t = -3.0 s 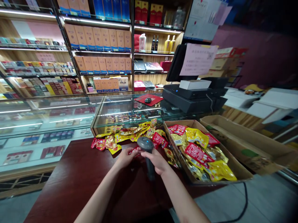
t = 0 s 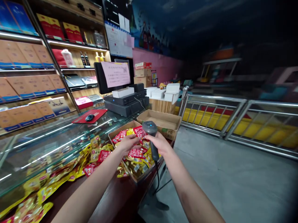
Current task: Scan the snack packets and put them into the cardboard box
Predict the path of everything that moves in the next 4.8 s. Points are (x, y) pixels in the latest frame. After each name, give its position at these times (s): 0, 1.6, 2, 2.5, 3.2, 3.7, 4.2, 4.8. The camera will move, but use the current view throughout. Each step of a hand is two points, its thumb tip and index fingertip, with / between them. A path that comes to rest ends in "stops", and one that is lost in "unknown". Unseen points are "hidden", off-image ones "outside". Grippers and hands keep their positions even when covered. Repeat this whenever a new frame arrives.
gray barcode scanner: (151, 133) hidden (84, 158) (75, 189) (78, 190) outside outside outside
small gold snack packet: hidden hidden hidden (63, 190) (62, 204) (56, 194) (60, 188) (60, 189)
red snack packet: hidden hidden (98, 177) (88, 213) (102, 191) stops
red snack packet: hidden hidden (94, 186) outside (79, 222) stops
yellow snack packet: hidden (15, 215) (14, 220) outside outside stops
left hand: (142, 138)/(141, 137) (58, 177)/(54, 172) (66, 179)/(64, 173) (56, 213)/(56, 204) (60, 222)/(58, 204) (59, 199)/(58, 193) (61, 192)/(63, 185) (62, 191)/(64, 185)

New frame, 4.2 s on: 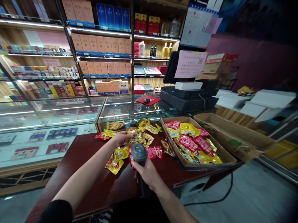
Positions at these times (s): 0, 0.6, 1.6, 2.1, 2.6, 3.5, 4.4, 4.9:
gray barcode scanner: (140, 159) (141, 159) (208, 138) (163, 139) (157, 146) (143, 143) (138, 151) (137, 152)
small gold snack packet: (132, 134) (132, 134) (183, 133) hidden hidden hidden hidden hidden
red snack packet: (154, 152) (154, 152) (154, 152) (154, 152) (148, 154) (131, 136) (133, 130) (132, 132)
left hand: (134, 135)/(133, 133) (135, 135)/(133, 134) (182, 131)/(180, 130) (143, 136)/(143, 134) (149, 156)/(147, 151) (132, 138)/(132, 138) (133, 131)/(132, 130) (133, 131)/(132, 130)
right hand: (132, 160)/(134, 162) (132, 161)/(135, 162) (197, 136)/(196, 133) (158, 141)/(156, 136) (153, 148)/(154, 148) (138, 145)/(138, 143) (133, 154)/(134, 156) (132, 156)/(133, 158)

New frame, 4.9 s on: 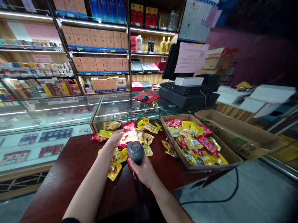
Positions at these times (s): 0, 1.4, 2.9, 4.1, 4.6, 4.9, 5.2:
gray barcode scanner: (136, 155) (169, 129) (144, 152) (139, 158) (138, 159) (138, 159) (147, 148)
red snack packet: (130, 132) (182, 126) stops
red snack packet: (129, 164) (129, 164) (137, 161) (132, 126) (132, 127) (131, 127) (135, 128)
left hand: (131, 132)/(130, 131) (154, 125)/(151, 124) (139, 159)/(133, 159) (133, 128)/(131, 124) (134, 129)/(131, 125) (134, 128)/(132, 125) (137, 131)/(135, 127)
right hand: (130, 161)/(132, 163) (161, 129)/(159, 127) (140, 158)/(138, 154) (133, 165)/(133, 164) (132, 166)/(132, 165) (132, 166)/(131, 165) (141, 153)/(140, 148)

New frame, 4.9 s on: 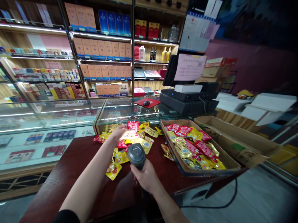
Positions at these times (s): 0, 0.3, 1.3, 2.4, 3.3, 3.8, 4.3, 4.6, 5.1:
gray barcode scanner: (137, 159) (146, 149) (195, 133) (150, 140) (152, 142) (140, 158) (136, 158) (137, 158) (154, 143)
red snack packet: (132, 129) (135, 131) (175, 128) (183, 131) stops
large gold snack packet: (145, 145) (145, 145) (145, 145) (140, 141) (136, 143) (135, 132) (134, 132) (134, 133) (138, 136)
left hand: (134, 130)/(133, 128) (137, 133)/(136, 129) (174, 127)/(171, 125) (138, 143)/(133, 136) (132, 140)/(133, 141) (131, 130)/(131, 130) (131, 129)/(132, 127) (132, 130)/(134, 128) (136, 132)/(137, 131)
right hand: (131, 165)/(131, 164) (140, 153)/(140, 149) (186, 132)/(184, 129) (145, 141)/(143, 139) (147, 141)/(145, 137) (131, 161)/(134, 166) (128, 160)/(131, 164) (129, 159)/(132, 164) (146, 145)/(147, 141)

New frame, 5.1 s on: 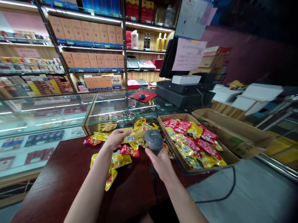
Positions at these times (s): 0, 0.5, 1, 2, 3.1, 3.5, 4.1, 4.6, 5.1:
gray barcode scanner: (154, 146) (200, 123) (179, 130) (149, 141) (150, 141) (146, 144) (147, 173) stops
large gold snack packet: (135, 137) (172, 122) (182, 128) (202, 141) stops
small gold snack packet: hidden (151, 142) (151, 142) (136, 141) (134, 144) (134, 157) (132, 143) stops
left hand: (133, 132)/(134, 131) (175, 116)/(173, 116) (178, 121)/(174, 118) (134, 142)/(133, 135) (137, 146)/(136, 143) (136, 147)/(136, 143) (130, 141)/(125, 137) stops
right hand: (145, 149)/(146, 143) (191, 122)/(190, 122) unknown

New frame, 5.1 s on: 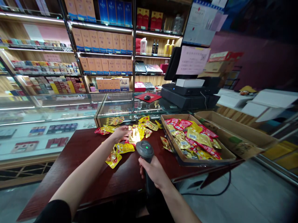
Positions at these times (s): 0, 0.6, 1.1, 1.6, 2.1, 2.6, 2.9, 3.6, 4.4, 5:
gray barcode scanner: (146, 155) (173, 132) (221, 125) (180, 130) (146, 138) (145, 141) (149, 138) (147, 139) (141, 153) (141, 154)
small gold snack packet: (136, 134) (159, 133) (201, 130) hidden hidden hidden hidden hidden hidden hidden
red snack packet: (137, 144) (137, 144) (137, 144) (137, 144) (137, 144) (134, 143) (133, 134) (134, 136) (134, 130) (135, 131)
left hand: (134, 131)/(130, 129) (158, 128)/(154, 126) (202, 123)/(196, 122) (164, 126)/(162, 124) (131, 137)/(132, 133) (132, 146)/(135, 139) (133, 138)/(132, 137) (134, 136)/(134, 136) (135, 131)/(134, 130) (135, 131)/(134, 130)
right hand: (139, 158)/(140, 164) (167, 132)/(165, 129) (213, 125)/(210, 123) (174, 131)/(172, 128) (142, 141)/(142, 140) (139, 143)/(140, 141) (144, 139)/(144, 136) (142, 141)/(141, 139) (134, 158)/(136, 162) (134, 158)/(136, 162)

